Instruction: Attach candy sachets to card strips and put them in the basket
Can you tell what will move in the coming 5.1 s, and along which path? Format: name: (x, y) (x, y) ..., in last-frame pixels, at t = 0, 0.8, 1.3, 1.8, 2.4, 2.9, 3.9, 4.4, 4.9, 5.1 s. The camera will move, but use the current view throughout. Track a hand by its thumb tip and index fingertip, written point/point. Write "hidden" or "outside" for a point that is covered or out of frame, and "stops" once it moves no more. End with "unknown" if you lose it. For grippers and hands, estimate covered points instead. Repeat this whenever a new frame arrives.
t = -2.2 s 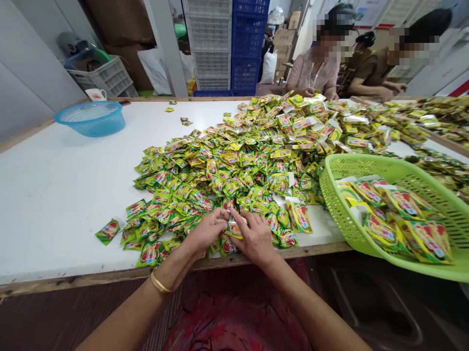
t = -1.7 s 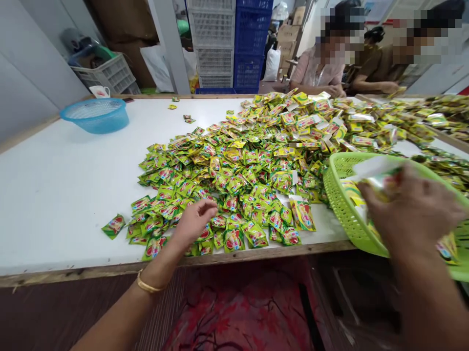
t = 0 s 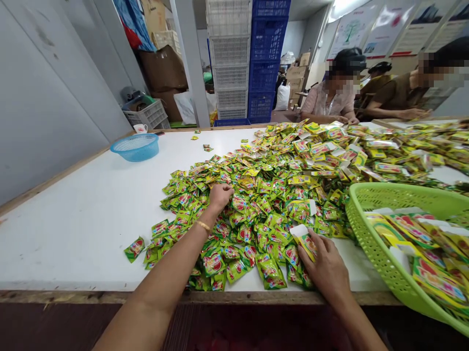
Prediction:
yellow-green card pack: (305, 243) (247, 254) (243, 263) (241, 269) (244, 266) (247, 265) (248, 267) (249, 264) (437, 236) (437, 236)
bunch of candy sachets: (228, 190) (230, 247) (233, 245) (233, 252) (233, 246) (240, 247) hidden hidden hidden hidden
left hand: (234, 191)/(233, 194) (233, 244)/(231, 244) (236, 243)/(239, 238) (238, 250)/(242, 261) (240, 253)/(239, 242) (240, 252)/(237, 240) (242, 257)/(241, 251) (260, 249)/(251, 254) (246, 225)/(248, 222) (256, 223)/(254, 209)
right hand: (301, 244)/(307, 230) (245, 266)/(244, 243) (241, 267)/(242, 241) (238, 273)/(240, 246) (241, 270)/(244, 245) (243, 268)/(246, 241) (243, 270)/(243, 245) (240, 269)/(243, 244) (350, 210)/(366, 190) (307, 208)/(311, 206)

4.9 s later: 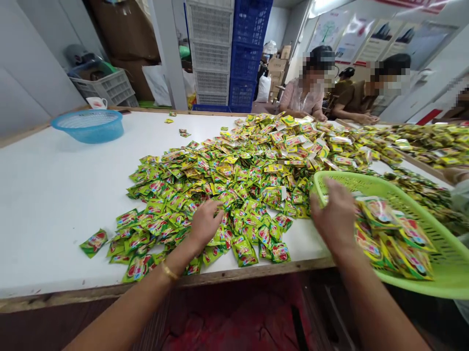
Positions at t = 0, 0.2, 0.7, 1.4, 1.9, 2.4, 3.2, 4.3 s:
yellow-green card pack: (273, 194) (273, 195) (282, 189) (264, 231) (259, 230) (244, 229) (232, 233) (227, 240)
bunch of candy sachets: hidden hidden (214, 191) (212, 204) (227, 172) (228, 211) (223, 222) (216, 221)
left hand: (222, 211)/(224, 208) (232, 209)/(231, 196) (213, 186)/(216, 191) (212, 201)/(212, 206) (228, 174)/(227, 176) (226, 208)/(220, 211) (227, 223)/(227, 223) (220, 218)/(224, 212)
right hand: (312, 193)/(326, 176) (279, 194)/(282, 193) (292, 182)/(293, 186) (254, 236)/(263, 220) (255, 238)/(259, 221) (242, 239)/(241, 220) (228, 236)/(233, 215) (225, 244)/(226, 219)

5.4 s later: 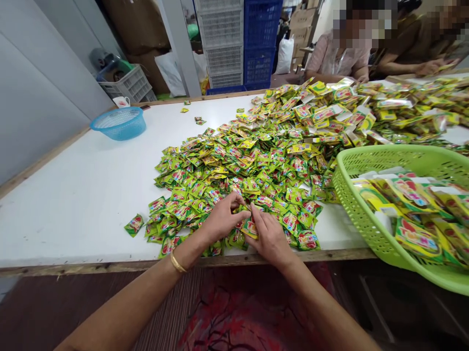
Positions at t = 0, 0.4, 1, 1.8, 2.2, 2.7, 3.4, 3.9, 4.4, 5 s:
yellow-green card pack: (249, 227) (247, 227) (250, 224) (286, 205) (385, 177) hidden hidden hidden hidden hidden
yellow-green card pack: hidden hidden hidden hidden hidden (316, 139) (276, 190) (256, 224) (251, 234) (238, 227)
bunch of candy sachets: hidden hidden hidden hidden (251, 192) (219, 230) (214, 210) (221, 205) (227, 212) (226, 214)
left hand: (246, 212)/(246, 206) (241, 215)/(245, 209) (246, 220)/(248, 214) (245, 198)/(252, 189) (248, 195)/(254, 191) (220, 227)/(220, 223) (220, 208)/(220, 210) (224, 202)/(223, 203) (229, 209)/(229, 212) (229, 214)/(232, 222)
right hand: (245, 230)/(252, 202) (244, 232)/(248, 205) (246, 229)/(254, 202) (280, 210)/(297, 183) (359, 168)/(382, 145) (294, 152)/(299, 147) (276, 201)/(285, 179) (264, 211)/(255, 221) (252, 223)/(263, 211) (238, 231)/(233, 209)

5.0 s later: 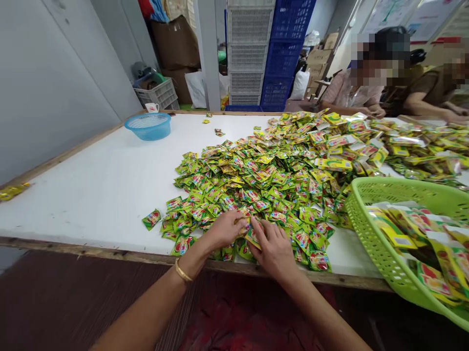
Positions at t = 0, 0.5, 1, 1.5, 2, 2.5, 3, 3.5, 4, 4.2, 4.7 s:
yellow-green card pack: (254, 236) (255, 241) (254, 238) (311, 221) (392, 227) hidden hidden hidden hidden hidden hidden
yellow-green card pack: (334, 165) (334, 165) (334, 165) (334, 165) (334, 165) (334, 165) (338, 158) (285, 192) (276, 208) (273, 222) (269, 220)
bunch of candy sachets: hidden hidden hidden hidden (234, 178) (258, 200) (254, 209) (251, 205) (249, 200) (254, 197) (256, 203)
left hand: (246, 221)/(247, 230) (249, 233)/(249, 217) (248, 228)/(256, 220) (230, 196)/(236, 195) (235, 177)/(235, 182) (252, 197)/(251, 201) (252, 209)/(250, 212) (251, 206)/(246, 210) (249, 199)/(243, 190) (253, 195)/(252, 189) (257, 202)/(256, 194)
right hand: (253, 240)/(251, 218) (250, 244)/(252, 220) (252, 242)/(255, 220) (302, 226)/(321, 203) (371, 225)/(396, 203) (310, 196)/(309, 185) (326, 166)/(332, 161) (294, 189)/(286, 179) (281, 217)/(282, 195) (268, 225)/(273, 201) (266, 227)/(273, 202)

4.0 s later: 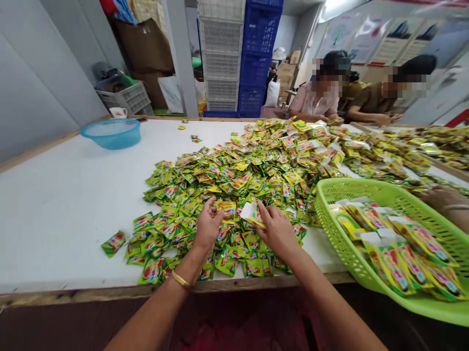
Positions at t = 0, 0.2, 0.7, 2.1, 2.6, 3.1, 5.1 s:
yellow-green card pack: (253, 214) (249, 230) (244, 230) (242, 244) (260, 237) hidden hidden
bunch of candy sachets: (225, 210) (229, 207) (232, 213) (235, 237) hidden hidden hidden
left hand: (224, 210)/(218, 200) (228, 205)/(226, 198) (231, 212)/(231, 204) (235, 239)/(242, 238) (241, 222)/(244, 223) (229, 201)/(225, 204) unknown
right hand: (258, 224)/(257, 202) (245, 235)/(248, 209) (243, 236)/(248, 210) (236, 248)/(240, 221) (264, 243)/(271, 218) unknown

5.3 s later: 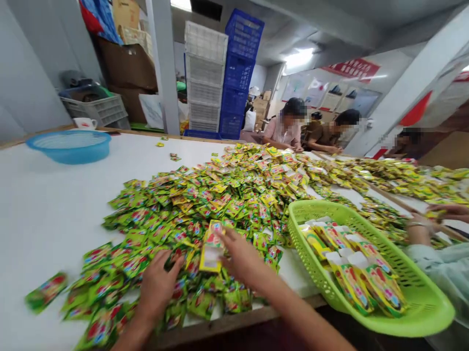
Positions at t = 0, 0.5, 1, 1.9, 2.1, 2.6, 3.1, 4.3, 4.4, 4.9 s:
yellow-green card pack: (214, 237) (211, 251) (208, 267) (197, 299) (202, 298) (202, 305) (217, 303) (274, 258) (325, 236) (349, 243)
bunch of candy sachets: (174, 261) (174, 263) (184, 250) (180, 281) (191, 277) (190, 283) hidden hidden hidden hidden
left hand: (178, 258)/(178, 258) (176, 255)/(178, 256) (185, 251)/(186, 236) (195, 282)/(194, 283) (195, 280)/(198, 285) (191, 294)/(198, 281) (211, 290)/(219, 282) (224, 263)/(234, 261) (217, 232)/(223, 228) (211, 205)/(213, 209)
right hand: (225, 261)/(214, 234) (218, 243)/(205, 236) (206, 276)/(207, 245) (190, 316)/(189, 267) (192, 310)/(197, 263) (197, 313)/(200, 272) (210, 308)/(217, 269) (272, 266)/(283, 237) (308, 240)/(332, 218) (207, 259)/(217, 236)

